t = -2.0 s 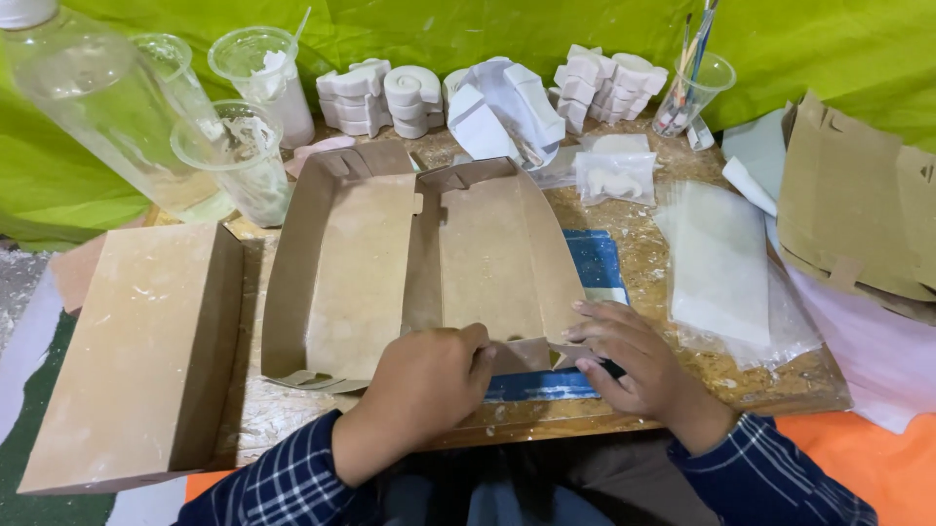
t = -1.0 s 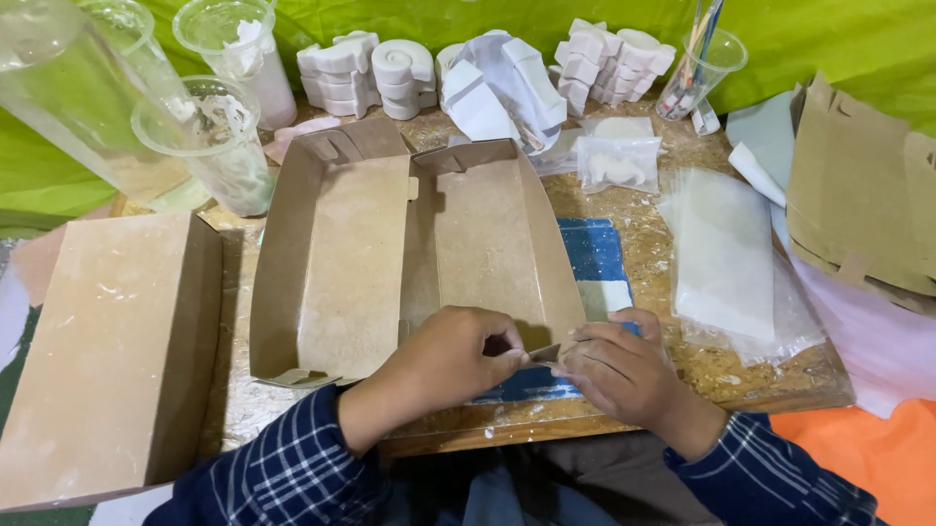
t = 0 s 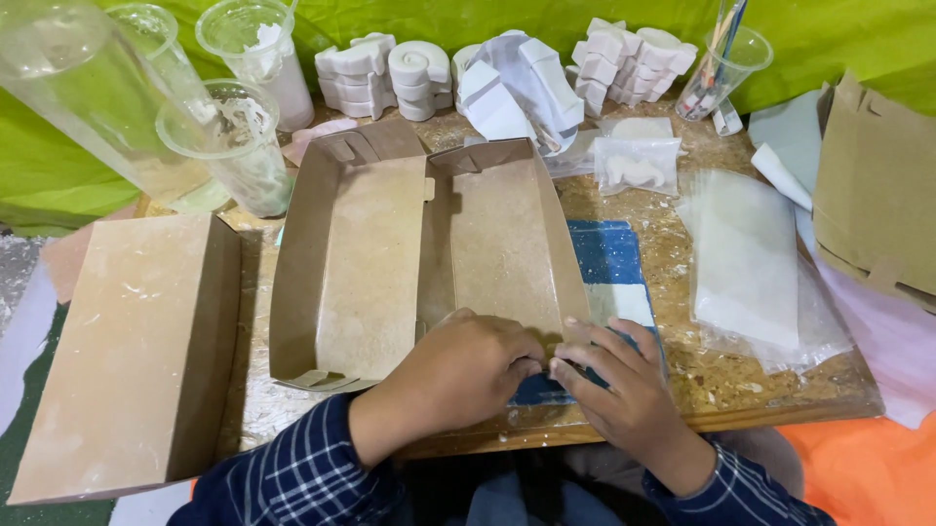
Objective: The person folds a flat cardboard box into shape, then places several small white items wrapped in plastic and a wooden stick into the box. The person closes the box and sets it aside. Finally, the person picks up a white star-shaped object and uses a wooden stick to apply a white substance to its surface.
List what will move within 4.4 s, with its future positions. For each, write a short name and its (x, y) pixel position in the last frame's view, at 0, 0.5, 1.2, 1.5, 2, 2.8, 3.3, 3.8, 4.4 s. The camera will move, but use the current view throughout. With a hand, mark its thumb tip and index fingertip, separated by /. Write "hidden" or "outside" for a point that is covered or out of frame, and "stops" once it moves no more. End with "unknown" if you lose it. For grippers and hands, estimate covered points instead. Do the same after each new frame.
hinged cardboard box: (429, 257) (431, 253) (434, 255) (434, 257) (434, 257) (443, 251) (451, 249) (451, 258) (460, 283)
left hand: (536, 364)/(541, 368) (472, 401)/(481, 363) (439, 373)/(447, 385) (451, 370)/(463, 379) (442, 374)/(461, 378) (469, 353)/(478, 371) (507, 359)/(510, 368) (520, 382)/(517, 384) (471, 477)/(478, 456)
right hand: (563, 375)/(554, 371) (563, 355)/(542, 345) (551, 360)/(514, 350) (545, 356)/(512, 348) (526, 351)/(503, 337) (528, 369)/(504, 349) (543, 365)/(520, 350) (546, 364)/(535, 317) (707, 308)/(720, 260)

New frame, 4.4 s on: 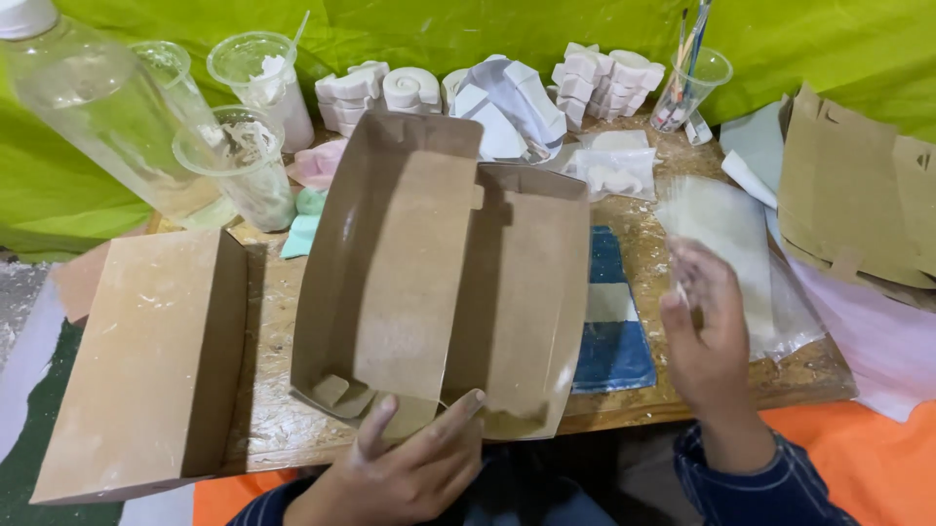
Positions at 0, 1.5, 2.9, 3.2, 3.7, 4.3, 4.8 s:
hinged cardboard box: (446, 281) (488, 230) (497, 223) (498, 225) (490, 225) stops
bagged narrow plaster figure: (613, 177) hidden (435, 298) (431, 295) (436, 279) stops
left hand: (460, 458)/(467, 441) (383, 211)/(369, 211) (391, 204)/(391, 194) (390, 206)/(388, 194) (379, 210)/(374, 197) (374, 202)/(367, 189) (373, 206)/(365, 192)
right hand: (669, 293)/(679, 251) (615, 183)/(609, 162) (438, 293)/(411, 254) (445, 315)/(427, 297) (569, 85)/(564, 61) (596, 168)/(579, 132) (610, 156)/(624, 134)

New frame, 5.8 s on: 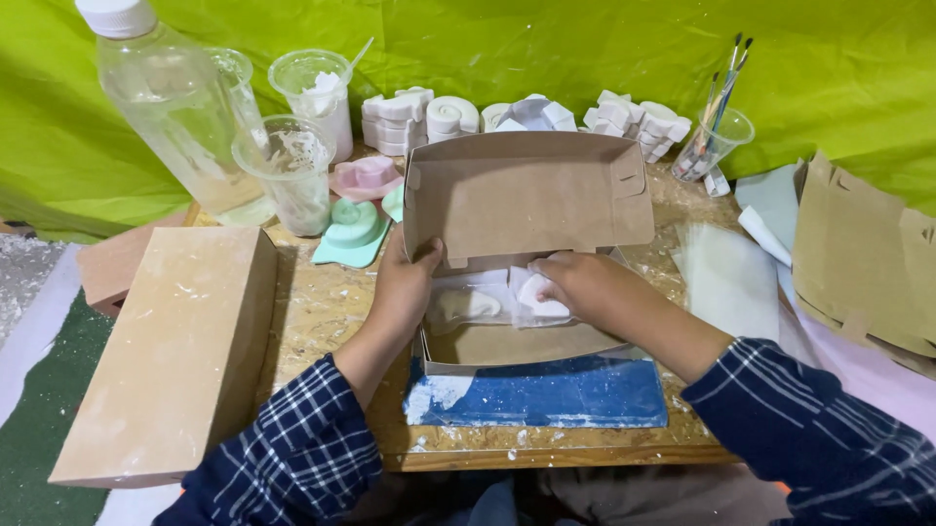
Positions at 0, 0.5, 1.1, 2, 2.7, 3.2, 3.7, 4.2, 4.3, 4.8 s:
hinged cardboard box: (526, 248) (530, 254) (461, 275) (457, 270) (460, 270) (460, 271) (326, 309) (321, 316) (321, 315) (335, 314)
bagged plaster shell: (541, 295) (498, 307) stops
bagged plaster fish: hidden hidden (600, 200) (614, 206) (430, 364) (519, 342) stops
white folded paper container: (532, 117) (532, 117) (532, 117) (532, 117) (532, 117) (565, 144) (632, 174) (691, 203) stops
left hand: (439, 242)/(428, 218) (457, 266)/(429, 217) (397, 285)/(353, 244) (394, 281)/(352, 243) (395, 275)/(358, 240) (381, 286)/(345, 231) (285, 364)/(212, 344) (277, 387)/(229, 367) (276, 387)/(209, 362) (289, 370)/(242, 356)
right hand: (544, 295)/(537, 271) (685, 175)/(678, 174) (631, 217)/(619, 198) (603, 222)/(620, 204) (435, 379)/(434, 343) (582, 157)/(594, 135) (672, 187)/(688, 196) (557, 224)/(559, 171) (518, 225)/(522, 167) (512, 238)/(513, 192)

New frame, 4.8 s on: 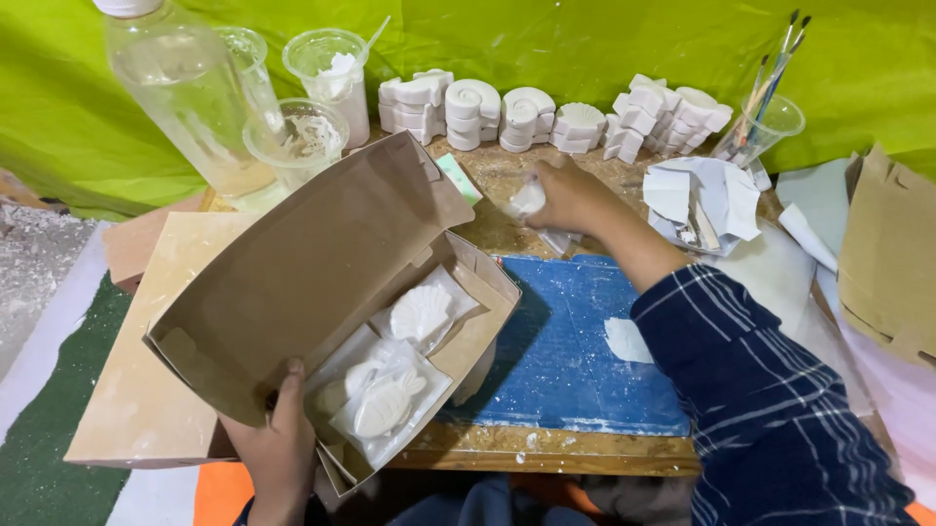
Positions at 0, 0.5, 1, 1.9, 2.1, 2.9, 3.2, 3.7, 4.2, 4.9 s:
hinged cardboard box: (339, 307) (475, 284) (584, 262) (585, 258) (584, 258) (570, 255) stops
bagged plaster star: (532, 205) (720, 215) (615, 328) (624, 323) (600, 335) stops
wooden stick paintbrush: hidden hidden hidden hidden hidden hidden (752, 101) (787, 71) outside (559, 282)
left hand: (291, 364)/(245, 348) (395, 304)/(370, 264) (522, 256)/(497, 220) (509, 253)/(490, 214) (506, 256)/(487, 218) (491, 244)/(479, 209) (483, 256)/(477, 208) (483, 258)/(473, 209) (487, 259)/(477, 213) (479, 230)/(462, 201)
right hand: (526, 232)/(529, 183) (735, 235)/(701, 168) (629, 372)/(601, 305) (648, 360)/(597, 283) (619, 357)/(572, 296) (764, 173)/(760, 151) (767, 85)/(787, 76) (832, 15)/(825, 25) outside (580, 230)/(573, 209)

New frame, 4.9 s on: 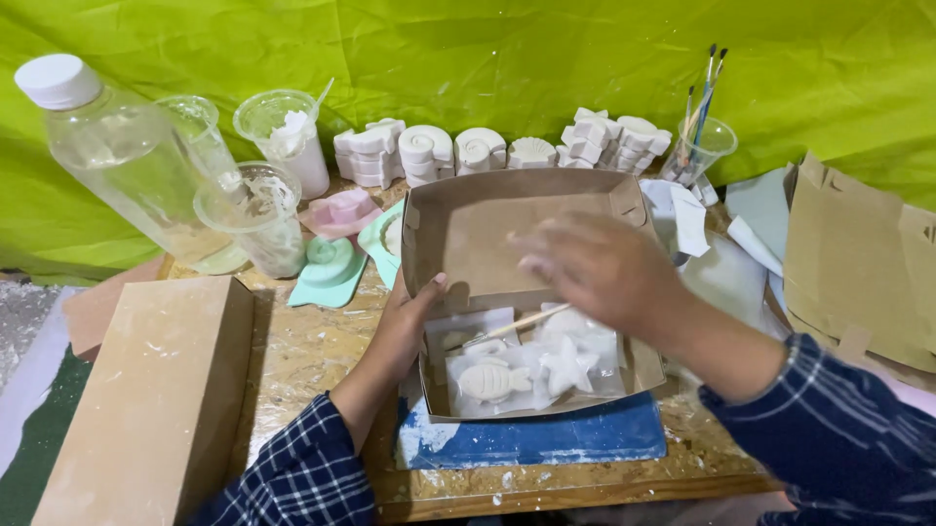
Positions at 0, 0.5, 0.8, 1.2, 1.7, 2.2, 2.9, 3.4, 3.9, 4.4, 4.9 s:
hinged cardboard box: (529, 292) (532, 290) (530, 286) (531, 286) (532, 287) (530, 290) (536, 290) (546, 310) (550, 350) (543, 353) (541, 356)
small paint tube: hidden hidden hidden hidden (691, 133) (610, 295) (540, 396) (540, 396) hidden hidden hidden
left hand: (441, 274)/(424, 244) (443, 274)/(426, 242) (442, 271)/(428, 239) (440, 272)/(427, 241) (436, 270)/(428, 243) (434, 274)/(392, 223) (420, 273)/(395, 208) (416, 329)/(411, 221) (401, 372)/(440, 306) (431, 422)/(460, 373) (455, 432)/(481, 385)
right hand: (530, 271)/(523, 251) (698, 108)/(705, 141) (689, 118)/(699, 129) (691, 138)/(695, 145) (702, 127)/(716, 139) (630, 303)/(625, 311) (673, 221)/(669, 198) (654, 308)/(686, 224) (665, 355)/(658, 287) (672, 406)/(647, 351) (653, 410)/(638, 363)

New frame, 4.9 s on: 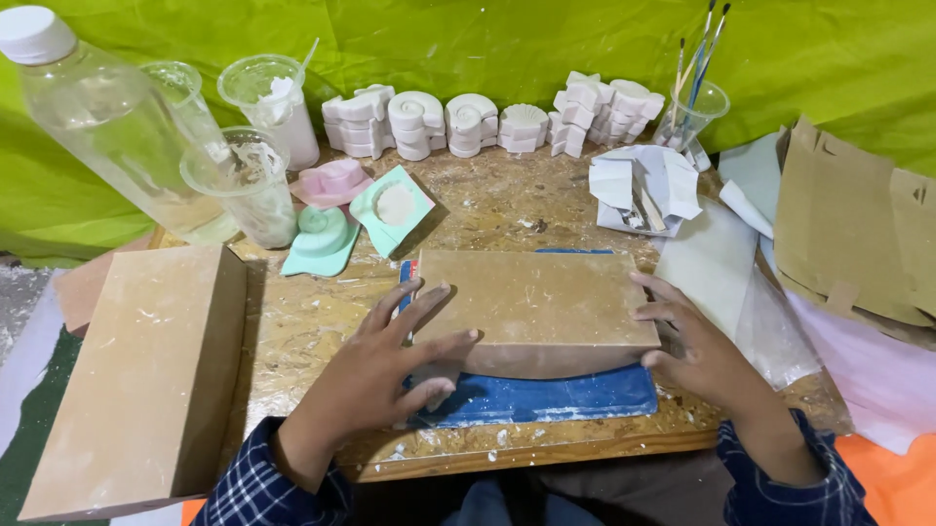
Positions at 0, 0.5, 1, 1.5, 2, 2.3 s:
hinged cardboard box: (535, 310) (530, 305) (533, 303) (542, 330) (271, 415) (45, 454)
left hand: (451, 383)/(476, 337) (453, 360)/(474, 338) (432, 313)/(438, 303) (433, 360)/(415, 302) outside/(212, 458) outside/(91, 523)
right hand: (644, 359)/(630, 317) (640, 324)/(635, 285) (639, 335)/(647, 338) (677, 321)/(640, 268) (669, 327)/(638, 275) (646, 338)/(620, 297)

